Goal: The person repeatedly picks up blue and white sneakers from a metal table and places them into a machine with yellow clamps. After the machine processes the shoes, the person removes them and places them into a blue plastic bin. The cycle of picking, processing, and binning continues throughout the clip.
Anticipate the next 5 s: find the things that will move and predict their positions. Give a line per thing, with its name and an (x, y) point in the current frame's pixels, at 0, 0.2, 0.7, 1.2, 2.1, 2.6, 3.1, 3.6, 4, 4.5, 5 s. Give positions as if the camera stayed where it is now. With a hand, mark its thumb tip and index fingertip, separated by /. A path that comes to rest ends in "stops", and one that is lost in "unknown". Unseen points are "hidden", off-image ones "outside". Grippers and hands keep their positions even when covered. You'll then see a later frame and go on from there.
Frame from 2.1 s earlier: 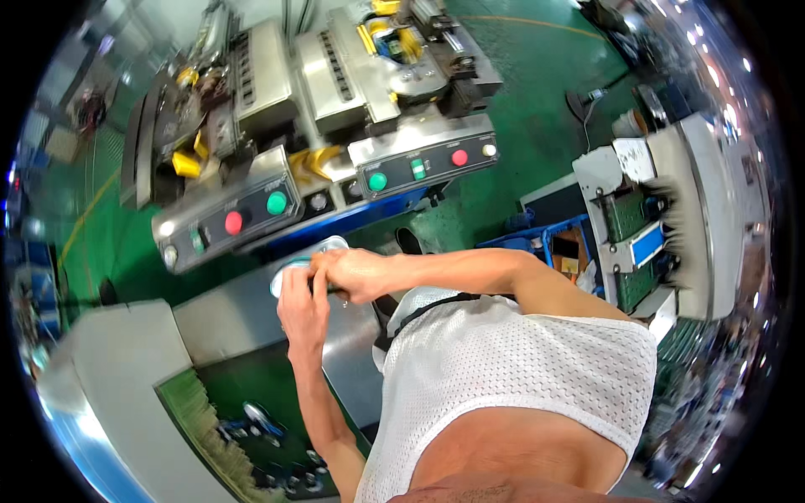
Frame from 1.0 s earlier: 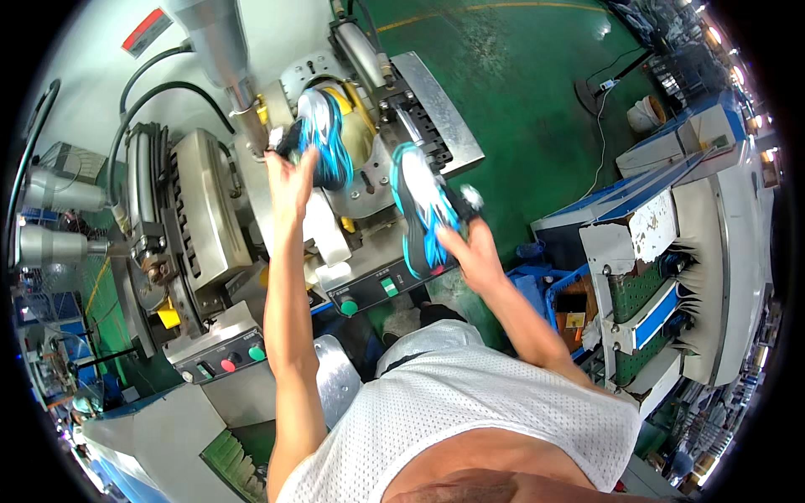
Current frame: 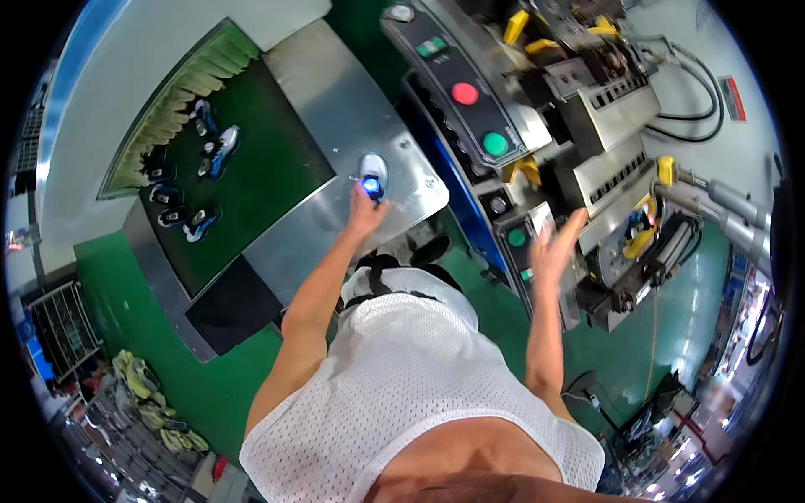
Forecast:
blue and white sneaker: hidden hidden hidden hidden (629, 58) (629, 58) (629, 58) (578, 45) (614, 20) (331, 147) (316, 186)
blue and white sneaker: (221, 151) (221, 151) (236, 154) (370, 209) (566, 222) (563, 209) (566, 192) (555, 201) (579, 133) (560, 53) (552, 36)
left hand: (384, 202)/(361, 179) (317, 178)/(305, 160) (239, 163)/(227, 153) (360, 217)/(378, 185) (463, 146)/(476, 133) (461, 134)/(476, 117) (547, 42)/(549, 28) (547, 42)/(545, 22) (532, 21)/outside (316, 176)/(295, 163) (328, 213)/(307, 202)
right hand: (543, 222)/(581, 209) (491, 242)/(521, 217) (478, 312)/(501, 296) (399, 200)/(378, 214) (562, 249)/(547, 217) (558, 237)/(543, 212) (557, 224)/(546, 203) (550, 233)/(545, 213) (573, 156)/(567, 145) (550, 48)/(569, 62) (543, 24)/(551, 31)

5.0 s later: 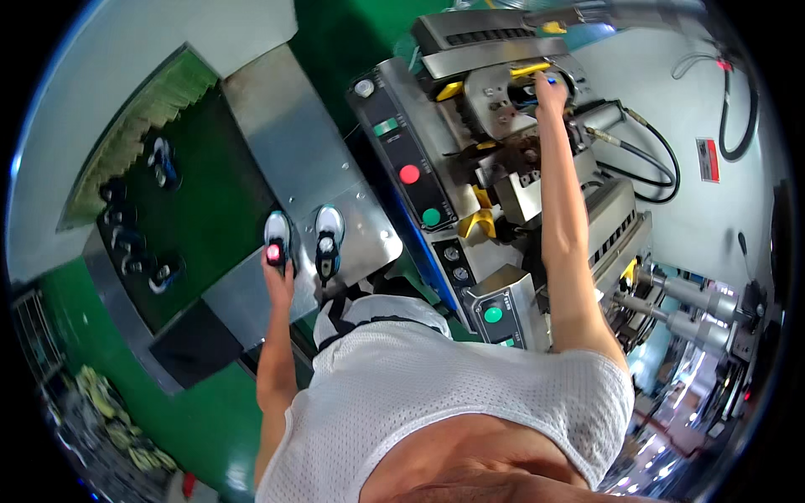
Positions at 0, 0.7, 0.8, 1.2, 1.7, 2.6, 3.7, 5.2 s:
blue and white sneaker: (328, 243) (333, 237) (333, 235) (406, 352) outside hidden hidden hidden
blue and white sneaker: (277, 241) (268, 250) (269, 251) (409, 360) (460, 498) hidden hidden hidden
blue and white sneaker: (166, 273) (166, 273) (166, 273) (166, 273) (166, 273) (166, 273) (302, 255) (600, 311)
left hand: (289, 261)/(268, 248) (276, 258)/(267, 247) (272, 257)/(263, 244) (377, 324)/(379, 301) (448, 478)/(464, 469) (280, 264)/(277, 253) (318, 291)/(316, 280) (534, 307)/(553, 277)
right hand: (530, 74)/(537, 80) (324, 255)/(352, 236) (323, 253)/(351, 239) (393, 355)/(411, 346) outside (435, 399)/(451, 391) (313, 296)/(326, 262) (591, 302)/(584, 302)

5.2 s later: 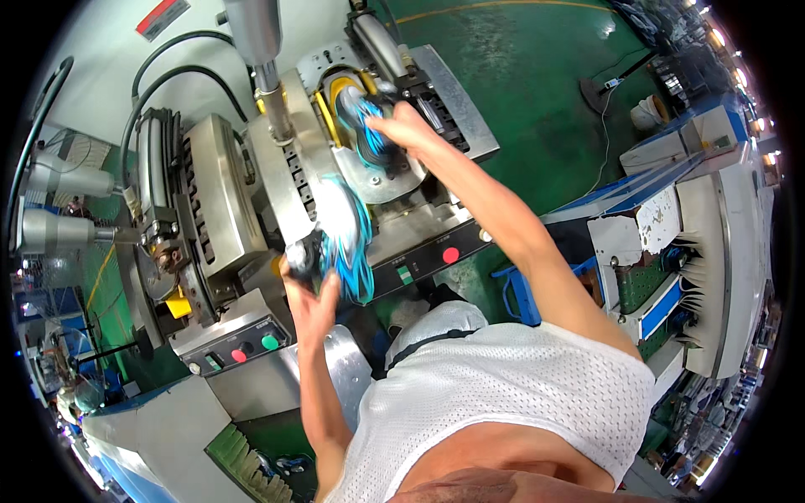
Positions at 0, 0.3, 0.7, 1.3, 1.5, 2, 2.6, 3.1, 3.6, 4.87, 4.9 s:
blue and white sneaker: (337, 241) (343, 403) (328, 376) stops
blue and white sneaker: hidden hidden hidden hidden hidden hidden (147, 257) (147, 257) (147, 257) (179, 223) (176, 229)
blue and white sneaker: (367, 126) (345, 107) (318, 147) hidden hidden hidden (346, 85) stops
blue and white sneaker: (289, 475) (289, 475) (289, 475) (289, 475) (294, 466) (308, 452) (282, 351) (296, 347) (288, 350) (289, 310) (284, 310)
left hand: (333, 273)/(300, 249) (349, 414)/(322, 413) (346, 369)/(330, 379) (283, 467)/(285, 474) (295, 453)/(295, 460) (324, 451)/(311, 442) (281, 378)/(263, 362) (295, 385)/(285, 375) (285, 378)/(273, 367) (182, 217)/(167, 224) (178, 221)/(163, 228)
right hand: (373, 124)/(386, 122) (351, 113)/(362, 103) (331, 172)/(337, 129) (409, 305)/(382, 288) (435, 318)/(418, 296) (335, 412)/(343, 401) (325, 347)/(307, 336) (331, 344)/(308, 324) (326, 350)/(309, 332) (316, 330)/(311, 303) (311, 330)/(306, 304)

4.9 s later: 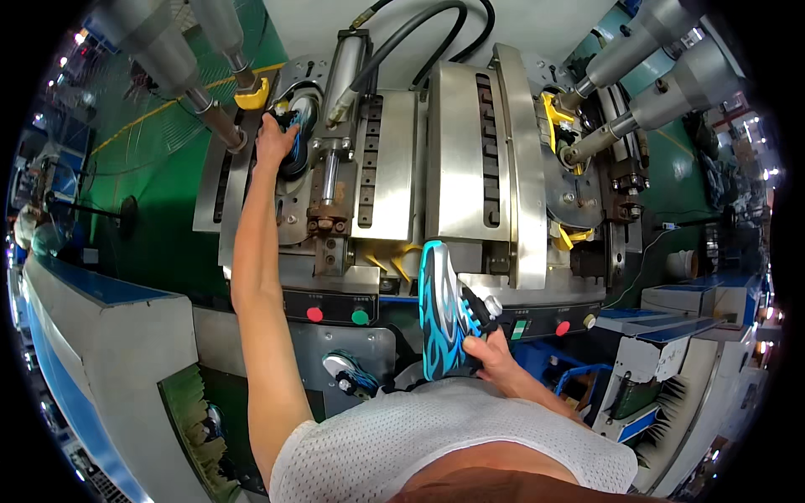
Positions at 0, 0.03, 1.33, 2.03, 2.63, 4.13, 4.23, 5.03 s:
blue and white sneaker: (351, 375) (351, 375) (351, 375) (355, 357) (530, 408) hidden hidden hidden
blue and white sneaker: (296, 132) (291, 136) (328, 408) (320, 419) (526, 419) hidden hidden hidden
blue and white sneaker: (449, 311) (444, 308) (280, 167) hidden hidden hidden hidden hidden
blue and white sneaker: (286, 486) (286, 486) (286, 486) (286, 486) (286, 486) (286, 486) (286, 486) (283, 454)
blue and white sneaker: (304, 490) (304, 490) (304, 490) (304, 490) hidden (313, 501) (311, 498) (292, 459)
left hand: (297, 128)/(271, 123) (292, 129)/(266, 124) (353, 404)/(333, 407) (333, 414)/(324, 410) (494, 416)/(490, 396) (315, 485)/(311, 496) (316, 487)/(313, 500) (290, 452)/(281, 458)
right hand: (464, 342)/(451, 309) (459, 339)/(446, 307) (275, 203)/(281, 163) (362, 378)/(369, 350) (515, 430)/(523, 412) (501, 372)/(506, 354) (500, 370)/(506, 354) (424, 390)/(422, 375)

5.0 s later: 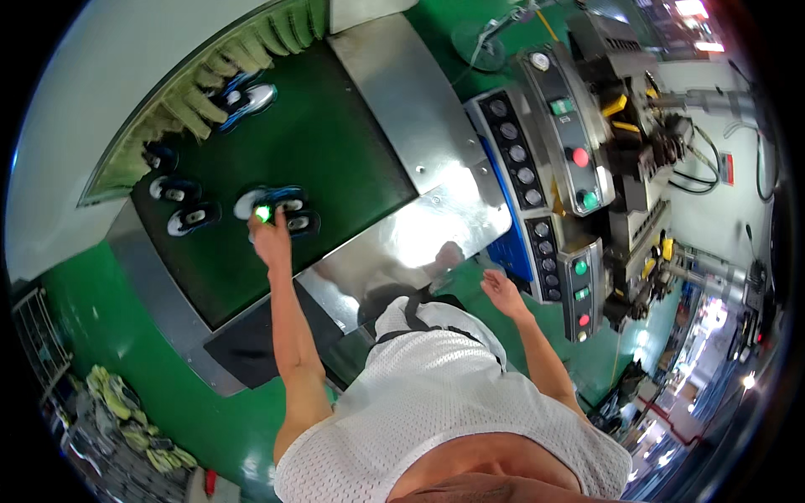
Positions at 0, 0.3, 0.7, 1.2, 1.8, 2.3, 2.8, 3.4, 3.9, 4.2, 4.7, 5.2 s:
blue and white sneaker: hidden hidden (669, 288) (639, 250) (646, 259) (465, 223) (459, 216) stops
blue and white sneaker: (269, 204) (297, 183) (587, 258) (597, 346) (638, 289) (630, 232) (654, 254) stops
blue and white sneaker: (297, 224) (297, 224) (297, 224) (297, 224) (297, 224) (297, 224) (297, 224) (311, 187) (556, 228) (623, 275) (639, 278) (642, 270)
left hand: (277, 211)/(252, 207) (317, 205)/(294, 189) (579, 278)/(590, 263) (639, 251)/(640, 231) (641, 254)/(650, 233) (457, 227)/(440, 200) (445, 234)/(430, 216) (301, 183)/(289, 177) (536, 233)/(544, 218) (617, 229)/(626, 208) (567, 223)/(579, 207) (573, 198)/(585, 179)
right hand: (483, 285)/(487, 273) (483, 292)/(487, 275) (539, 276)/(552, 258) (588, 354)/(582, 345) (637, 296)/(630, 291) (622, 231)/(621, 239) (550, 266)/(576, 249) (505, 287)/(514, 266) (505, 241)/(519, 216) (601, 285)/(593, 261) (626, 292)/(612, 265) (626, 283)/(619, 264)

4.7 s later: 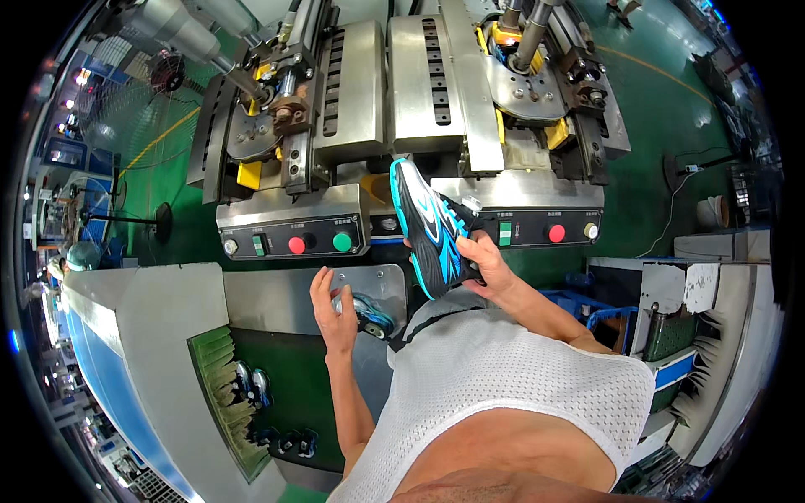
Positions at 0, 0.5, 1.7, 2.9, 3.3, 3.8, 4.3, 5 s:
blue and white sneaker: (367, 316) (367, 316) (367, 316) (367, 316) (367, 316) (370, 318) (580, 359) (682, 388)
blue and white sneaker: (269, 91) (269, 91) (275, 104) (336, 355) (339, 354) (340, 350) (570, 356) (691, 339)
blue and white sneaker: (428, 229) (405, 237) (383, 194) (268, 127) (259, 141) hidden hidden hidden
left hand: (346, 289)/(332, 272) (321, 277)/(306, 258) (277, 103)/(257, 102) (371, 351)/(351, 357) (370, 351)/(350, 350) (357, 347)/(343, 343) (534, 352)/(537, 325) (664, 355)/(676, 334)
right hand: (459, 240)/(427, 230) (432, 249)/(414, 237) (401, 214)/(400, 198) (265, 150)/(271, 120) (379, 272)/(354, 243) (377, 329)/(383, 310) (567, 378)/(576, 364) (675, 384)/(683, 392)

